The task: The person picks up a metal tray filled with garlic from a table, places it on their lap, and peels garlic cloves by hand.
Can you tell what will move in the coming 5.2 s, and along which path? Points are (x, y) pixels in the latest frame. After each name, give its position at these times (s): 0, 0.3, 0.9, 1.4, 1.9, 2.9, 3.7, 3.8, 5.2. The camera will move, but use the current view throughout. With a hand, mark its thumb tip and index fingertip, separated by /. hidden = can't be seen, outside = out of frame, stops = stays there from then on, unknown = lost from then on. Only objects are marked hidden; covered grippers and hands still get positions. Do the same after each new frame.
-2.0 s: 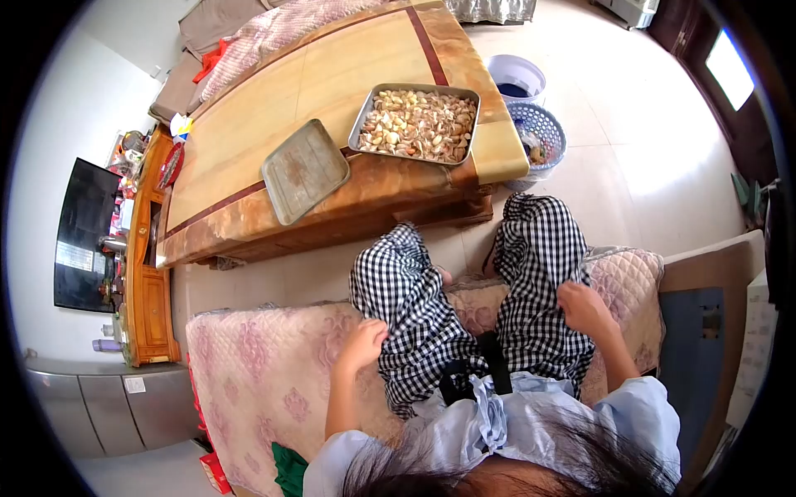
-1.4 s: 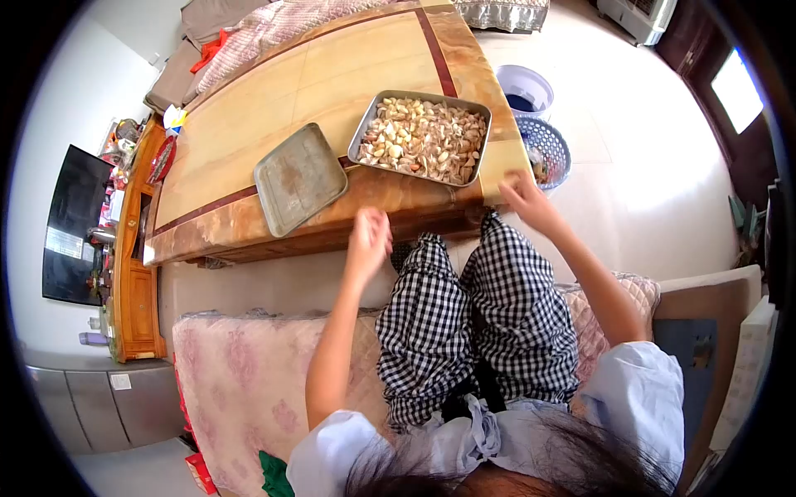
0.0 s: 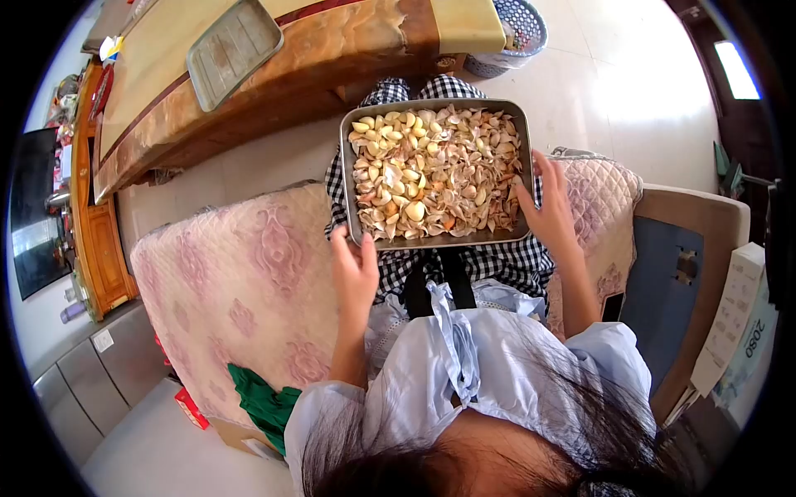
left hand: (364, 232)/(348, 228) (404, 180)/(405, 168) (427, 168)/(431, 167) (433, 169)/(439, 151) (454, 179)/(452, 161) (454, 174)/(446, 166) (445, 174)/(438, 171) (445, 175)/(439, 173) (449, 180)/(445, 175)
right hand: (523, 182)/(532, 156) (479, 168)/(472, 155) (449, 199)/(447, 185) (460, 176)/(459, 170) (470, 173)/(468, 163) (459, 180)/(459, 172) (455, 189)/(461, 188) (455, 191)/(459, 189) (458, 191)/(467, 189)

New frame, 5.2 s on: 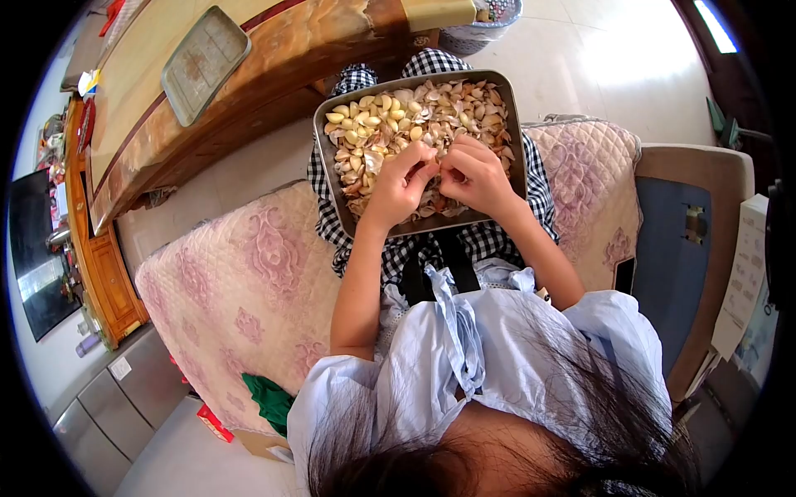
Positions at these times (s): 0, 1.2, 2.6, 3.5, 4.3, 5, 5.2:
garlic clove: (439, 162) (437, 155) (427, 158) (436, 159) (407, 148) (431, 157) (435, 160)
left hand: (434, 161)/(429, 156) (428, 152)/(432, 146) (433, 161)/(423, 152) (436, 163)/(434, 144) (423, 152)/(412, 138) (436, 162)/(427, 144) (435, 163)/(428, 151)
right hand: (446, 171)/(454, 168) (443, 156)/(451, 145) (444, 160)/(446, 148) (449, 158)/(452, 150) (447, 157)/(444, 146) (451, 155)/(458, 149) (447, 160)/(453, 150)

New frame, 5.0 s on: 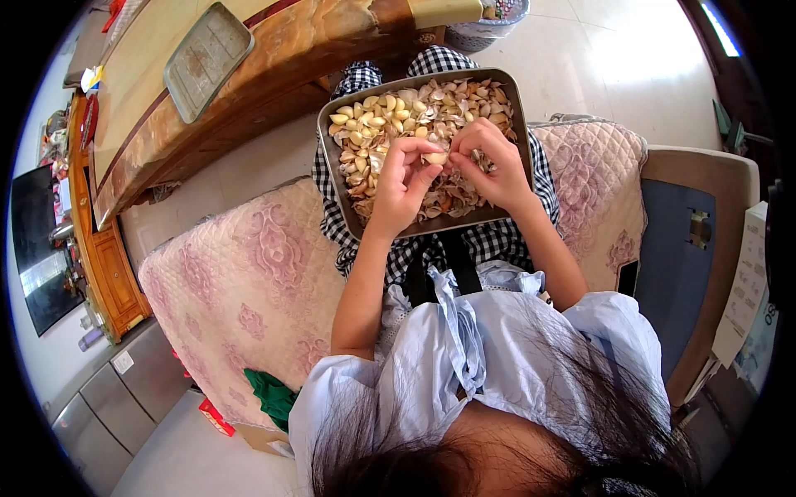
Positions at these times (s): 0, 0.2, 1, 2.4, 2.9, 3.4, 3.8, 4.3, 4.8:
garlic clove: (435, 158) (439, 161) (444, 163) (448, 164) (446, 157) (448, 157) (462, 155) (448, 166) (450, 165)
left hand: (440, 163)/(432, 145) (439, 164)/(432, 152) (441, 164)/(432, 155) (433, 162)/(428, 164) (446, 161)/(438, 154) (437, 159)/(435, 164) (430, 155)/(427, 157) (442, 162)/(436, 154) (452, 164)/(444, 152)
right hand: (456, 156)/(463, 150) (451, 161)/(458, 151) (452, 163)/(457, 156) (454, 163)/(459, 161) (454, 162)/(462, 154) (458, 161)/(460, 158) (464, 160)/(472, 152) (453, 165)/(452, 157) (449, 172)/(456, 154)

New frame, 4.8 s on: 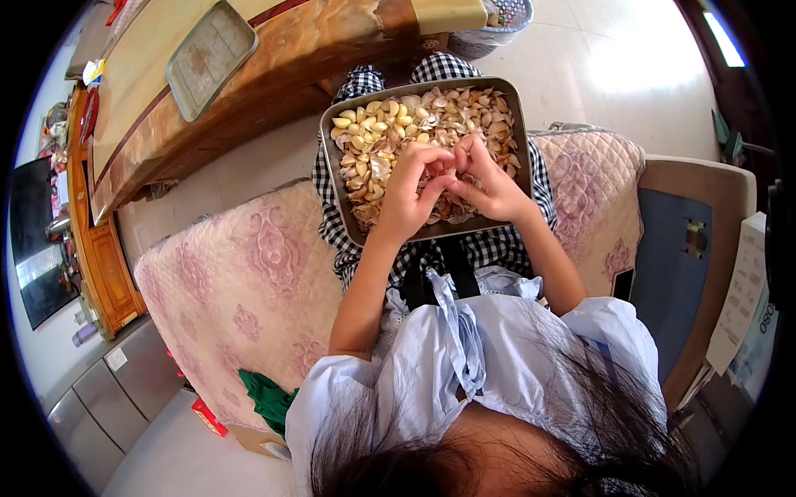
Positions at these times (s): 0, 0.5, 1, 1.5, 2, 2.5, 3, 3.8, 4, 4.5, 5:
garlic clove: (451, 173) (448, 172) (445, 173) (446, 170) (450, 164) (475, 147) (463, 166) (461, 168) (463, 170) (461, 167) (458, 175)
left hand: (453, 172)/(446, 160) (441, 166)/(437, 160) (441, 167)/(435, 167) (445, 164)/(437, 163) (440, 163)/(431, 165) (450, 172)/(447, 164) (446, 169)/(444, 155) (449, 164)/(445, 168) (444, 162)/(439, 164) (457, 174)/(456, 169) (443, 167)/(440, 167)
right hand: (450, 180)/(457, 162) (447, 181)/(462, 173) (462, 159)/(457, 144) (446, 176)/(446, 154) (444, 174)/(447, 146) (487, 132)/(482, 136) (475, 148)/(464, 157) (471, 145)/(465, 162) (471, 145)/(465, 162) (463, 145)/(457, 169) (466, 155)/(453, 167)

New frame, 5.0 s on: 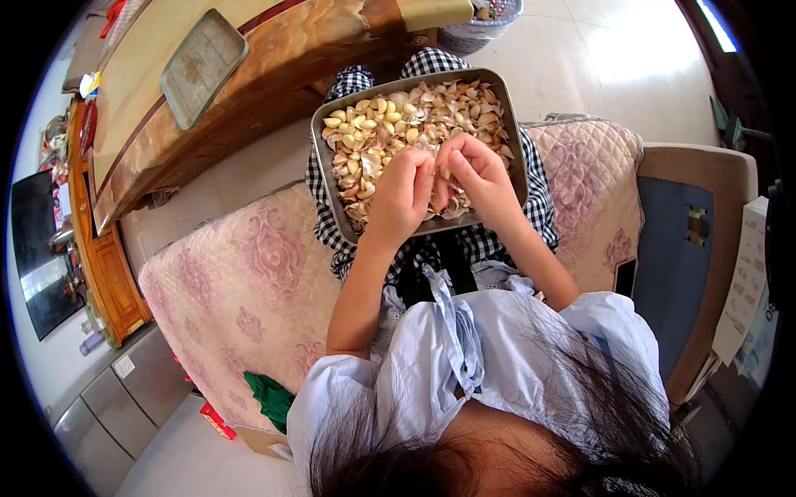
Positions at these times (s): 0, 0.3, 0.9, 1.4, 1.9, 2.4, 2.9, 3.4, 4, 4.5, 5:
garlic clove: (445, 169) (448, 168) (451, 169) (459, 161) (470, 171) (467, 175) (479, 164) (498, 176) (493, 195) (484, 195) (483, 203)
left hand: (431, 162)/(428, 161) (447, 169)/(441, 158) (437, 162)/(435, 161) (402, 145)/(406, 134) (432, 159)/(431, 136) (454, 177)/(461, 157) (450, 171)/(444, 169) (428, 146)/(428, 136) (482, 205)/(475, 178) (471, 197)/(473, 194) (469, 205)/(465, 193)
right hand: (452, 148)/(441, 161) (458, 148)/(447, 156) (444, 176)/(443, 164) (458, 167)/(443, 157) (472, 184)/(448, 167) (473, 185)/(451, 165) (487, 168)/(468, 150) (518, 159)/(491, 157) (516, 177)/(506, 184) (493, 186)/(488, 184) (497, 189)/(490, 189)

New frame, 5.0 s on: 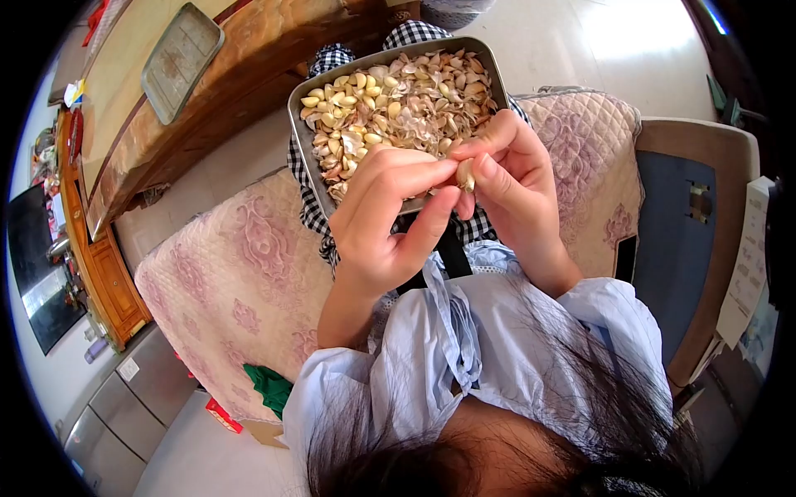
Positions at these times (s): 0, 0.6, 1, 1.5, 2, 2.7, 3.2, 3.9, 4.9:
garlic clove: (465, 174) (455, 150) (442, 164) (454, 164) (463, 165) (488, 182) (485, 182) (477, 171) (474, 151)
left hand: (451, 177)/(444, 163) (441, 152)/(447, 143) (427, 153)/(424, 140) (429, 149)/(429, 140) (385, 118)/(378, 115) (460, 190)/(459, 161) (473, 189)/(470, 169) (457, 176)/(456, 178) (419, 164)/(415, 160)
right hand: (481, 157)/(474, 157) (468, 133)/(465, 134) (457, 153)/(452, 143) (453, 168)/(459, 121) (465, 170)/(467, 122) (516, 175)/(484, 153) (505, 177)/(489, 152) (489, 173)/(490, 157) (493, 131)/(458, 142)

